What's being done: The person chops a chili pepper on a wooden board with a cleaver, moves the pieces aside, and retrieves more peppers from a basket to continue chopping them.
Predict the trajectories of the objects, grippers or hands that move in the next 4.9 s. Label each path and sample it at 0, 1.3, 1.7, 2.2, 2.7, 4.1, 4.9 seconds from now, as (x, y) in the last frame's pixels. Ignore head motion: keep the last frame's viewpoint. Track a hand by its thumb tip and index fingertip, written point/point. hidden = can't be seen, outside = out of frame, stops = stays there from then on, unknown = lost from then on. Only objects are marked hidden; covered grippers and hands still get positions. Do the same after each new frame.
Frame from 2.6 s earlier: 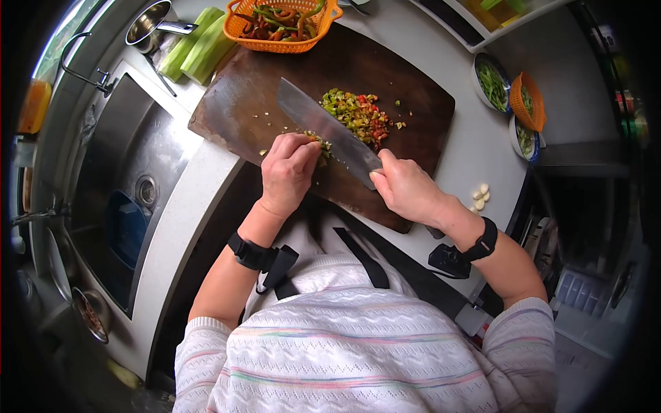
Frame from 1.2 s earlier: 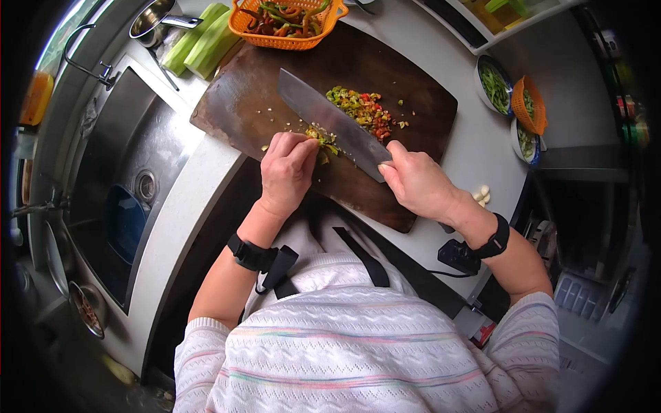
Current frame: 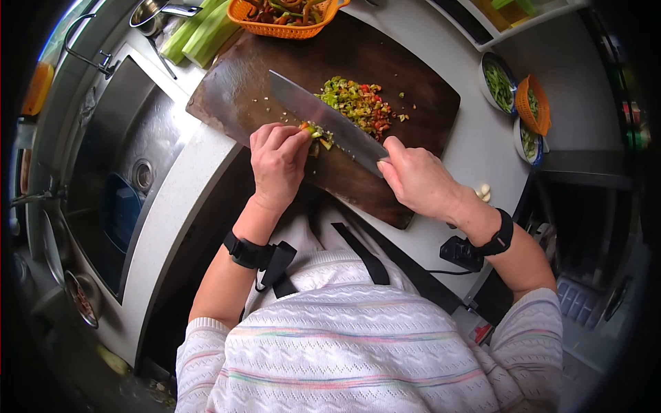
steel cleaver: (328, 122) (332, 117) (323, 117) (337, 106) (334, 119) (316, 118) (313, 126)
bunch of green and red pepper strips: (309, 134) (313, 135) (314, 138) (320, 146) (314, 144) (305, 152) (312, 151)
left hand: (307, 142)/(306, 133) (311, 136)/(313, 132) (311, 138)/(314, 132) (335, 149)/(322, 135) (318, 157)/(309, 140) (309, 160)/(305, 148) (308, 156)/(307, 148)
right hand: (382, 165)/(393, 160) (379, 161)/(391, 156) (374, 157)/(385, 152) (383, 158)/(396, 154) (383, 167)/(395, 162) (374, 162)/(385, 155) (367, 165)/(377, 160)

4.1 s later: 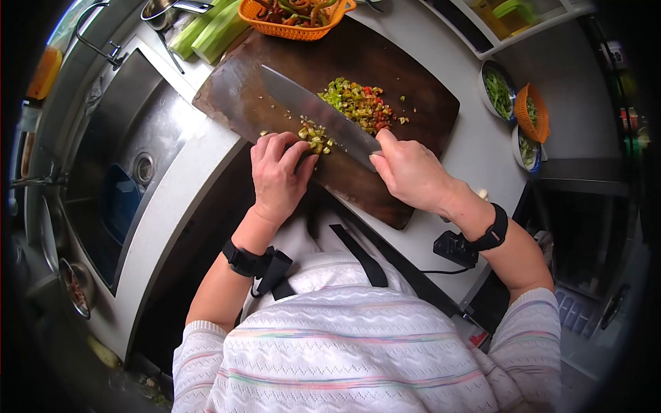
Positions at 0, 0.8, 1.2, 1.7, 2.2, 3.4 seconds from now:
steel cleaver: (320, 116) (316, 124) (314, 126) (322, 125) (322, 125) (369, 121)
pile of chopped peppers: (357, 104) (357, 104) (357, 104) (357, 104) (357, 104) (390, 90)
left hand: (311, 156)/(307, 144) (310, 153)/(309, 144) (312, 152)/(310, 145) (308, 156)/(309, 149) (306, 158)/(307, 154) (305, 63)/(307, 57)
right hand: (374, 159)/(385, 153) (367, 163)/(377, 158) (365, 166)/(376, 162) (369, 168)/(380, 164) (368, 170)/(379, 167) (400, 177)/(411, 175)

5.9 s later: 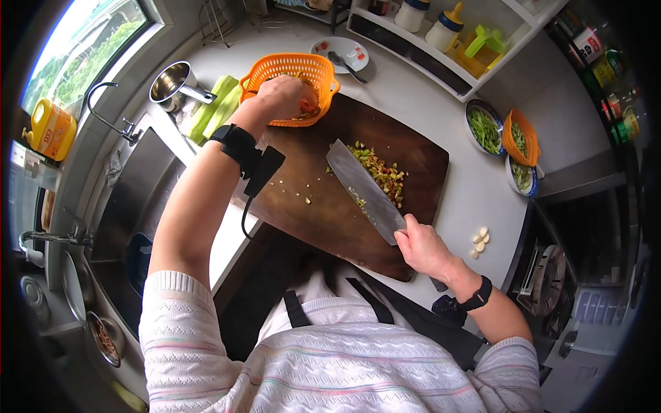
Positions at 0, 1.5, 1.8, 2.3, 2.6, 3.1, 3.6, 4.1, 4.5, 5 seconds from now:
steel cleaver: (366, 192) (371, 196) (364, 219) (361, 225) (367, 234) (363, 230) (357, 238) (360, 242) (350, 239) (345, 245)
curved red pepper strip: (307, 105) (306, 206) (301, 209) (300, 210) (301, 211) stops
left hand: (291, 108)/(308, 106) (307, 228)/(314, 219) (306, 228)/(308, 220) stops
right hand: (397, 234)/(406, 230) (396, 236)/(406, 237) (390, 256)/(389, 255) (391, 261)/(387, 260) (397, 264)/(394, 266) (396, 257)/(391, 259) (389, 265)/(388, 267) (390, 274)/(389, 275) (375, 275)/(377, 277) (363, 284)/(361, 283)

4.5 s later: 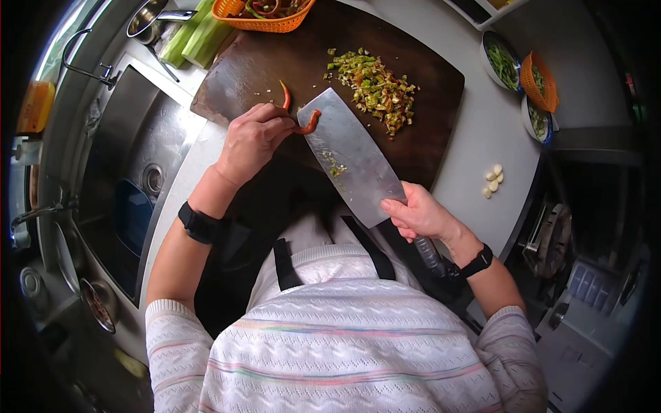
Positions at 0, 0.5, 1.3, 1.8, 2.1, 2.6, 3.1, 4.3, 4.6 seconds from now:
steel cleaver: (351, 157) (345, 164) (329, 162) (322, 153) (322, 149) (319, 133) (332, 124) (373, 124) (373, 124)
curved red pepper strip: (296, 126) (295, 128) (293, 125) (292, 124) (291, 123) (291, 120) (290, 118) (297, 113) (297, 113)
left hand: (287, 131)/(290, 124) (285, 133)/(288, 125) (278, 126)/(281, 121) (279, 125)/(281, 121) (278, 123)/(280, 118) (276, 122)/(280, 118) (278, 122)/(282, 118) (276, 4)/(286, 1) outside
right hand: (381, 203)/(382, 205) (367, 212)/(363, 212) (345, 211)/(344, 214) (332, 204)/(335, 208) (333, 199)/(336, 204) (341, 180)/(348, 187) (354, 177)/(360, 183) (401, 179)/(414, 182) (400, 180)/(415, 182)

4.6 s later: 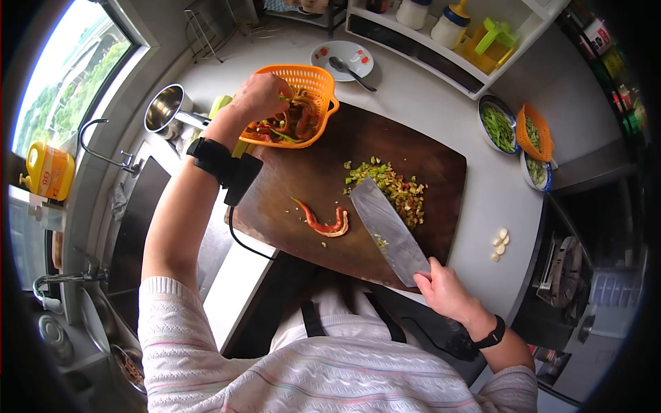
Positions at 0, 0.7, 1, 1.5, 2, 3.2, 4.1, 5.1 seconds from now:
steel cleaver: (389, 231) (390, 231) (390, 231) (390, 231) (390, 230) (407, 265) (402, 269) (388, 272)
long green pepper strip: (282, 98) (271, 95) (255, 93) hidden hidden (330, 259) stops
left hand: (282, 100)/(288, 92) (269, 99)/(274, 82) (255, 84)/(261, 76) (274, 121)/(267, 116) (275, 105)/(274, 98) (352, 271)/(356, 266) (353, 269)/(358, 267) (342, 271)/(346, 268)
right hand: (415, 277)/(428, 275) (416, 276)/(429, 275) (416, 276)/(428, 274) (416, 275)/(429, 272) (416, 272)/(428, 270) (433, 299)/(434, 298) (434, 299)/(434, 300) (418, 305)/(412, 305)

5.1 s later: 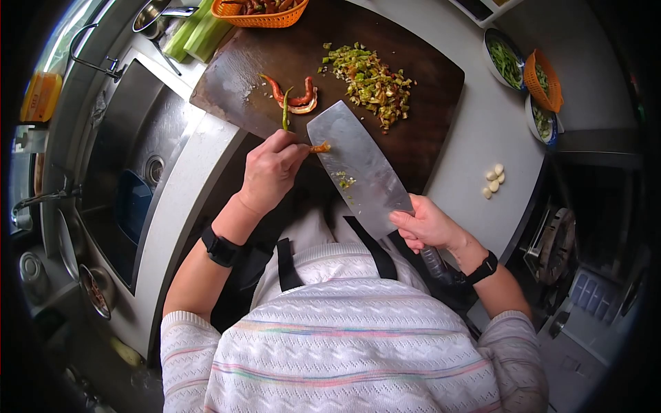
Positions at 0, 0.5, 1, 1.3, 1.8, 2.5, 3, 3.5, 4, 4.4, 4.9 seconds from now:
steel cleaver: (359, 168) (355, 171) (344, 173) (335, 172) (394, 162) (390, 145) (381, 135) (379, 131) stops
long green pepper strip: (289, 134) (290, 135) (288, 136) (289, 134) (300, 127) (282, 91) (265, 79) (269, 89) (273, 99) stops
green and red pepper strip: hidden hidden hidden hidden hidden hidden hidden hidden hidden outside (269, 130)
left hand: (303, 154)/(307, 149) (290, 151)/(295, 146) (291, 150)/(295, 147) (291, 149)/(297, 147) (307, 155)/(313, 147) (289, 107)/(298, 99) (305, 92)/(306, 85) (281, 66)/(282, 62) (239, 5)/(244, 1) outside (260, 135)/(263, 126)
right hand: (391, 215)/(384, 215) (383, 219)/(378, 218) (361, 226)/(358, 230) (348, 226)/(346, 232) (398, 220)/(396, 217) (407, 202)/(404, 201) (403, 192)/(400, 190) (402, 187)/(418, 194) (400, 186)/(414, 188) (400, 186)/(414, 188) (402, 184)/(410, 183)

